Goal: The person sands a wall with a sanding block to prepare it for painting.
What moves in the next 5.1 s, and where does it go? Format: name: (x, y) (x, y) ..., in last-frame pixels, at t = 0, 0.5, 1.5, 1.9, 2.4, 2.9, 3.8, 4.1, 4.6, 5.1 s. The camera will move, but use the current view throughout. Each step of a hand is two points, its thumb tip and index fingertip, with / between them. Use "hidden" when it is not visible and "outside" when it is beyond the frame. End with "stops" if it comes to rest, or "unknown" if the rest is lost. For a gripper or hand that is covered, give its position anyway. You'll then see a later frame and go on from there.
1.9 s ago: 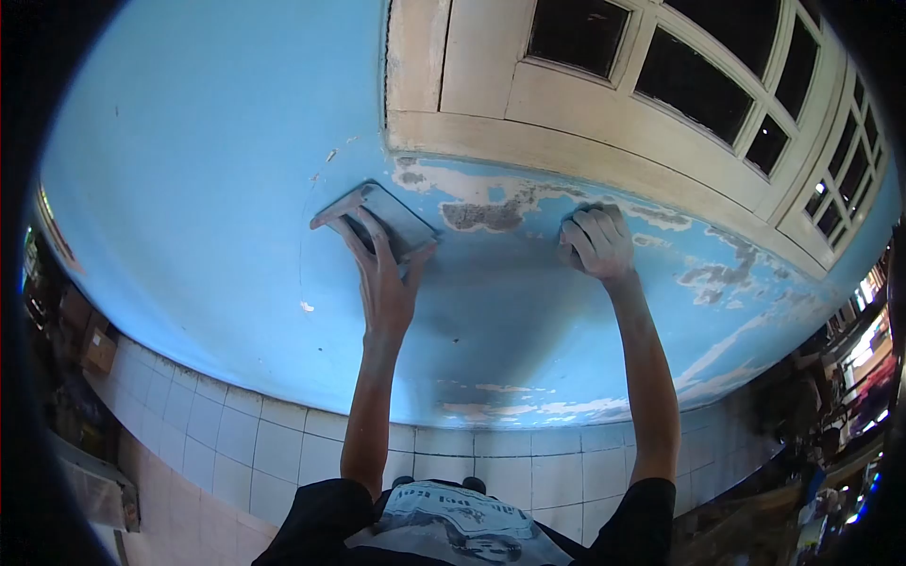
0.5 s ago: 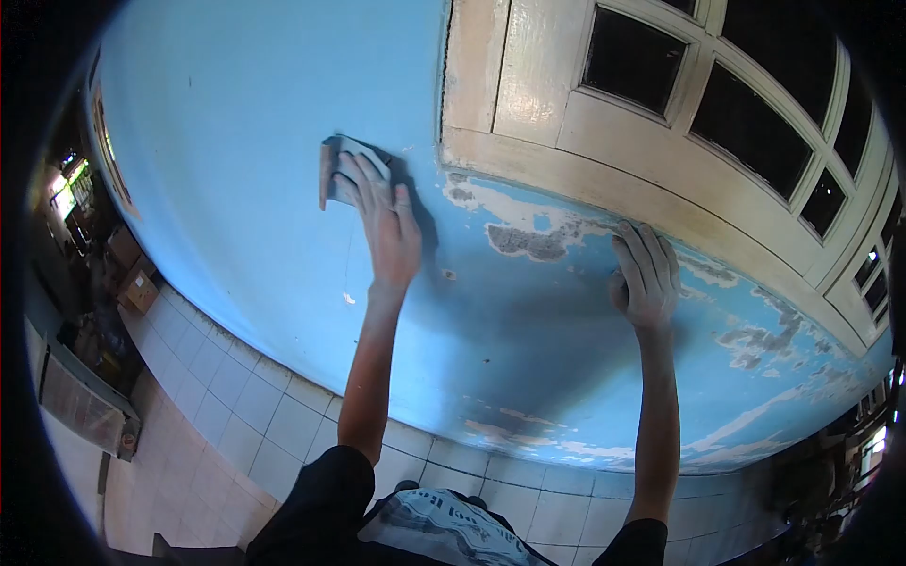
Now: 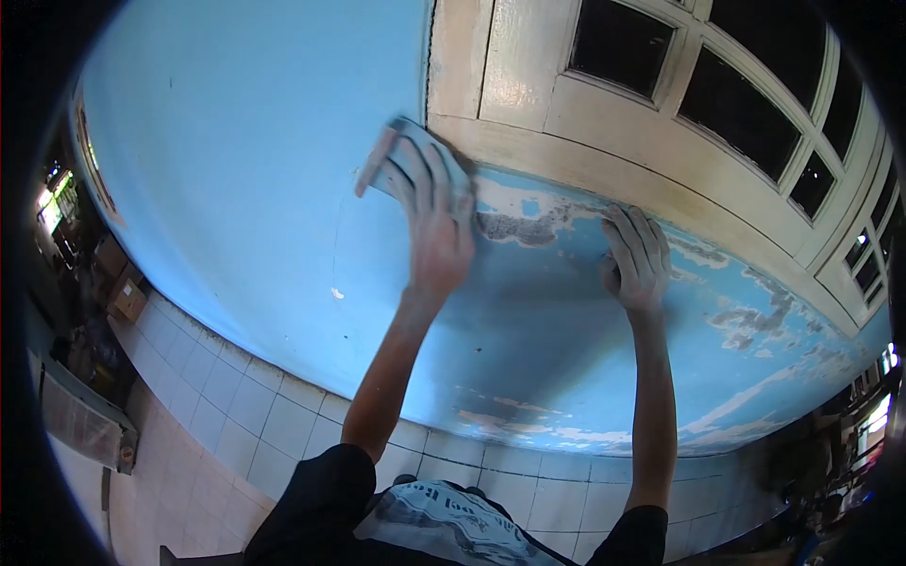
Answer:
gray rectangular sanding block: (409, 161) (406, 173) (404, 238) (396, 232) (400, 198) (493, 197) (521, 251) (516, 202) (531, 284) (506, 278)
left hand: (456, 197)/(425, 153) (451, 205)/(427, 161) (431, 260)/(414, 224) (421, 254)/(405, 218) (446, 228)/(429, 186) (526, 235)/(516, 186) (548, 284)/(554, 248) (556, 262)/(555, 222) (562, 305)/(554, 265) (537, 304)/(521, 265)
right hand: (620, 250)/(607, 222) (618, 250)/(606, 223) (619, 255)/(608, 225) (618, 257)/(608, 227) (618, 257)/(609, 226) (616, 258)/(612, 228) (661, 263)/(662, 234) (670, 272)/(667, 238) (680, 269)/(682, 240) (678, 271)/(673, 243)

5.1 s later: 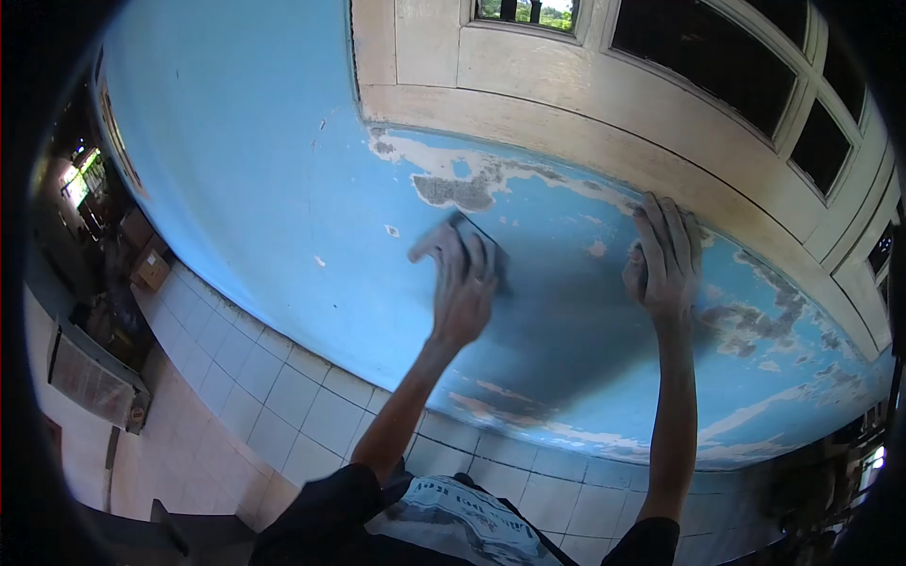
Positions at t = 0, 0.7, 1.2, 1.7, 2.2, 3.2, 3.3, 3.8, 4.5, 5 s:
gray rectangular sanding block: (459, 248) (387, 204) (415, 203) (508, 244) (506, 223) (501, 230) (523, 217) (568, 288) (479, 262) (490, 264)
left hand: (492, 277)/(475, 235) (424, 213)/(372, 189) (472, 217)/(425, 187) (539, 272)/(529, 230) (540, 261)/(533, 215) (540, 261)/(522, 218) (553, 251)/(531, 206) (575, 319)/(583, 278) (504, 282)/(486, 246) (513, 293)/(506, 252)

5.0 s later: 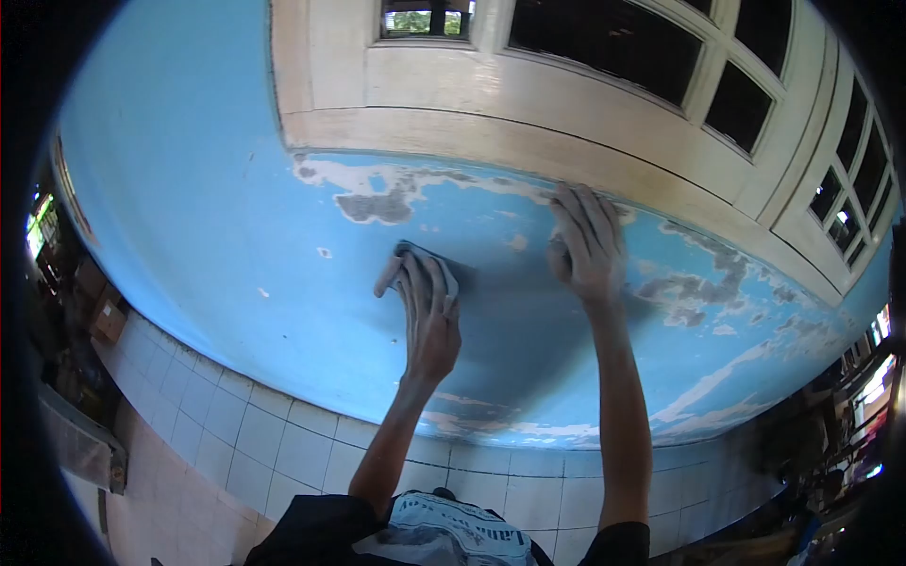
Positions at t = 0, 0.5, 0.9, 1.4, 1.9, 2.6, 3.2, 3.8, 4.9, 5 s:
gray rectangular sanding block: (419, 273) (337, 246) (300, 223) (307, 203) (303, 209) (374, 215) (276, 180) (376, 227) (472, 188) (515, 262)
left hand: (446, 298)/(433, 259) (377, 266)/(346, 230) (337, 238)/(306, 204) (338, 229)/(313, 189) (330, 241)/(323, 198) (385, 241)/(379, 194) (312, 194)/(288, 156) (409, 258)/(400, 214) (516, 222)/(505, 175) (532, 291)/(540, 254)
right hand: (564, 234)/(556, 202) (565, 225)/(565, 194) (573, 227)/(565, 192) (577, 229)/(568, 194) (577, 230)/(566, 195) (575, 229)/(565, 196) (578, 231)/(565, 198) (572, 231)/(565, 199) (652, 259)/(650, 226) (651, 265)/(650, 234)

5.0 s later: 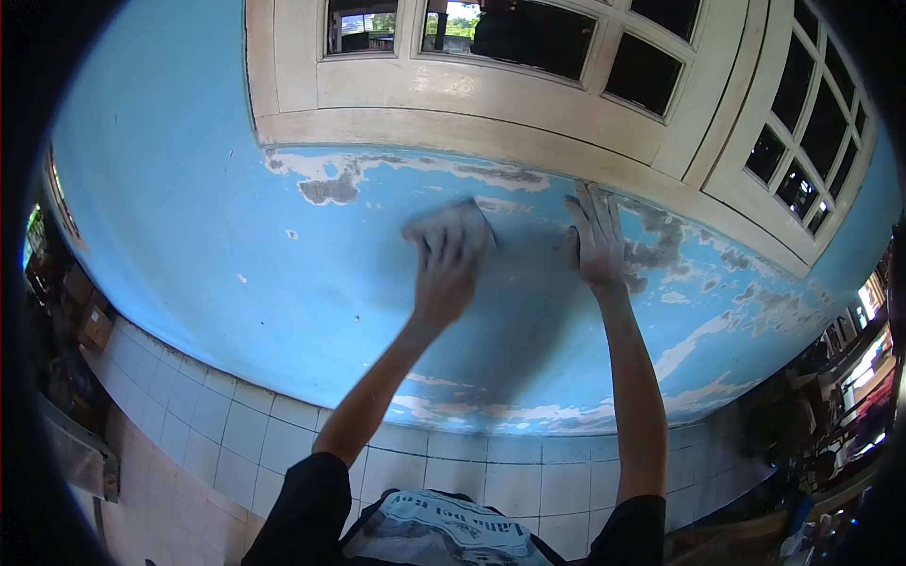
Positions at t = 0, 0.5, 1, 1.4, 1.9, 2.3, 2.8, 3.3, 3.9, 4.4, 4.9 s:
gray rectangular sanding block: (453, 235) (458, 278) (437, 232) (436, 250) (443, 259) (436, 276) (439, 261) (457, 272) (439, 265) (483, 260) (458, 276)
left hand: (470, 261)/(475, 226) (477, 305)/(484, 270) (464, 254)/(462, 216) (454, 279)/(461, 240) (472, 285)/(472, 249) (465, 297)/(461, 260) (464, 281)/(459, 247) (468, 289)/(478, 258) (465, 279)/(448, 249) (509, 283)/(497, 245) (449, 308)/(463, 304)
right hand: (576, 228)/(569, 199) (577, 231)/(571, 202) (579, 228)/(573, 206) (579, 230)/(574, 206) (581, 230)/(575, 207) (583, 228)/(578, 211) (582, 231)/(579, 212) (586, 231)/(580, 216) (582, 232)/(581, 214) (587, 231)/(583, 217) (472, 314)/(469, 289)

